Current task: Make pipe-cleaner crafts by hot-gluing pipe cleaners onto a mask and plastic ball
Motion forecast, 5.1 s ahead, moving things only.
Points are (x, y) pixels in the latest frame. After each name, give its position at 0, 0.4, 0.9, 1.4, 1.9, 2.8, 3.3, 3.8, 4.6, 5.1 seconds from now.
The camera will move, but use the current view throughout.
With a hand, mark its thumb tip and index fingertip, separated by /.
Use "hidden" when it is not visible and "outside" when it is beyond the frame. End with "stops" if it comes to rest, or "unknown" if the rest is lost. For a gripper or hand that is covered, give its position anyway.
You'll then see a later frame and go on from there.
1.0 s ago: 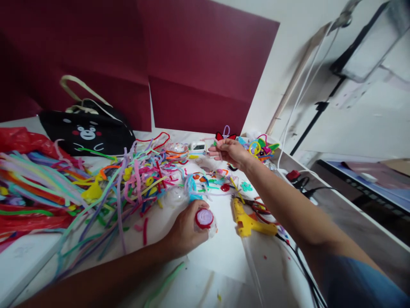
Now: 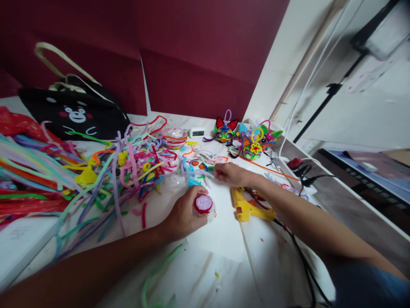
pink pipe cleaner: (133, 163) (133, 163) (133, 163) (133, 163) (133, 163) (133, 163) (122, 166) (156, 140) (172, 115) (169, 143)
right hand: (217, 178)/(217, 179) (223, 163)/(220, 154) (234, 168)/(220, 151) (226, 162)/(224, 162) (207, 153)/(209, 156) (165, 140)/(166, 143) (131, 178)/(141, 178) (157, 140)/(160, 143) (173, 105)/(177, 110) (163, 134)/(168, 138)

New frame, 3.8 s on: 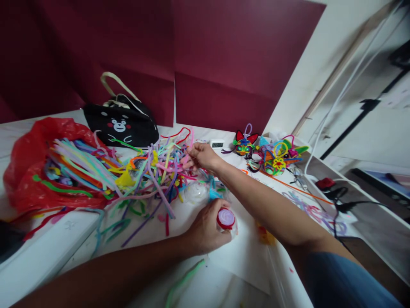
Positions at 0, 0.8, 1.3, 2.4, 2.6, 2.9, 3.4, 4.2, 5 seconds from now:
pink pipe cleaner: (187, 150) (205, 129) (202, 154) hidden hidden hidden hidden hidden hidden
long lilac pipe cleaner: (157, 184) (157, 184) (157, 184) (155, 189) (151, 172) (169, 159) (179, 167) (195, 178) (190, 193)
tangle of multicolored pipe cleaners: (157, 174) (160, 172) (159, 174) (156, 179) (158, 176) (164, 173) (166, 172) (170, 172) (167, 168)
left hand: (226, 232)/(230, 209) (226, 231)/(229, 209) (224, 232)/(229, 209) (229, 233)/(228, 211) (229, 233)/(229, 211) (226, 232)/(229, 209) (223, 232)/(229, 209) (225, 230)/(230, 207) (184, 162)/(188, 153)
right hand: (186, 149)/(189, 152) (205, 120)/(209, 124) (195, 145)/(199, 149) (150, 164)/(153, 164) (159, 145)/(162, 150) (177, 135)/(182, 138) unknown

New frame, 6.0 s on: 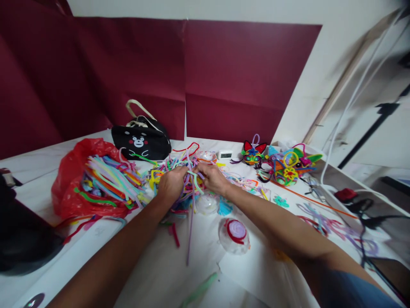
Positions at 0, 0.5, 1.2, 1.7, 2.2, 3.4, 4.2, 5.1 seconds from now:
long red pipe cleaner: (192, 145) (192, 145) (192, 145) (192, 145) (189, 147) (281, 208) (306, 231) (306, 231)
long lilac pipe cleaner: (192, 208) (193, 207) (193, 207) (195, 216) (204, 207) stops
left hand: (183, 174)/(188, 174) (186, 179)/(188, 178) (186, 179)/(187, 179) (189, 183)/(191, 184) (189, 184)/(191, 185) (194, 173)/(199, 168) (228, 217)/(234, 217) (227, 224)/(234, 224)
right hand: (199, 177)/(194, 177) (189, 161)/(189, 156) (198, 175)/(203, 179) (203, 185)/(204, 191) (186, 163)/(187, 158) (275, 179)/(271, 171) (255, 245)/(253, 243) (251, 247)/(248, 235)

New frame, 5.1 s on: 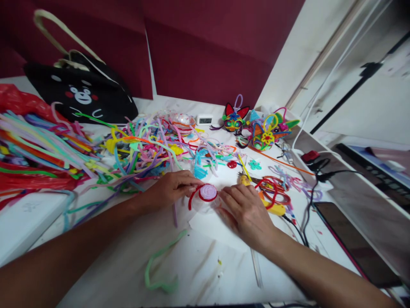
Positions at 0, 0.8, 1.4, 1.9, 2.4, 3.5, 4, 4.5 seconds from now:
long red pipe cleaner: (270, 188) (270, 188) (270, 188) (256, 202) (272, 186) (272, 186) (257, 197) (265, 185)
left hand: (197, 188)/(204, 188) (193, 194)/(202, 187) (197, 197)/(202, 188) (199, 198)/(201, 188) (203, 199)/(203, 189) (206, 201)/(216, 186) stops
right hand: (218, 206)/(218, 197) (220, 205)/(219, 199) (220, 205)/(219, 199) (247, 186)/(240, 181) (230, 209)/(223, 197) (235, 204)/(224, 198) (268, 195)/(254, 191) (279, 176)/(275, 179)

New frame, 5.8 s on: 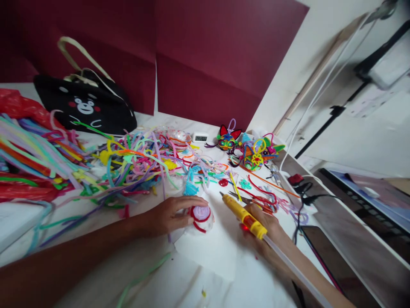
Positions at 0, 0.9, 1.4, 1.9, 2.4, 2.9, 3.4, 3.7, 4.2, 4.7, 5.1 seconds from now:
yellow hot glue gun: (245, 218) (255, 243) (247, 251) (239, 260) (234, 264) (235, 264) (238, 264) (240, 263) (242, 262) (243, 257) (243, 234)
right hand: (245, 226)/(241, 219) (248, 247)/(237, 247) unknown

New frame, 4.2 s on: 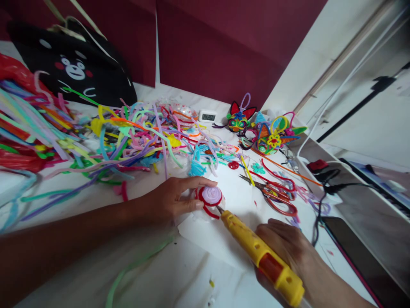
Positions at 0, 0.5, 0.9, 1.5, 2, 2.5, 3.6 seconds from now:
yellow hot glue gun: (261, 254) (262, 248) (260, 221) (262, 214) (281, 235) stops
right hand: (252, 259)/(265, 264) (257, 253)/(266, 257) (262, 229)/(263, 228) (268, 224)/(261, 207) (217, 222)/(218, 219) (224, 213)/(221, 217) (226, 206)/(225, 208)

